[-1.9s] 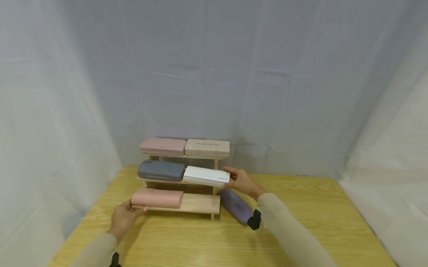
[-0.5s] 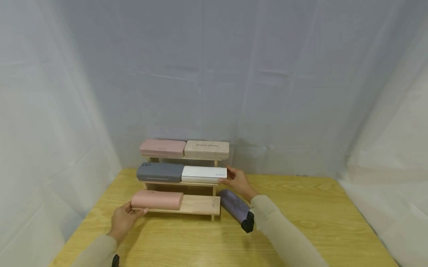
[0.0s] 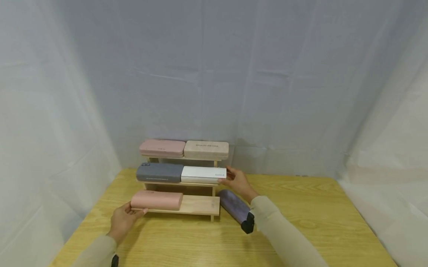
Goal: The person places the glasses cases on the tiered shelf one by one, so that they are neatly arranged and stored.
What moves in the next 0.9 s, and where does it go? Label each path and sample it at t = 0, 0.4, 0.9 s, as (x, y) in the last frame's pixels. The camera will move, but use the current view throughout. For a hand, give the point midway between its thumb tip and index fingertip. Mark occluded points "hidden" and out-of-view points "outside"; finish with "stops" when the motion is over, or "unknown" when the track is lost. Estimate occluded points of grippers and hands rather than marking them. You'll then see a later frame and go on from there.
right hand: (217, 171) (224, 176) (232, 193)

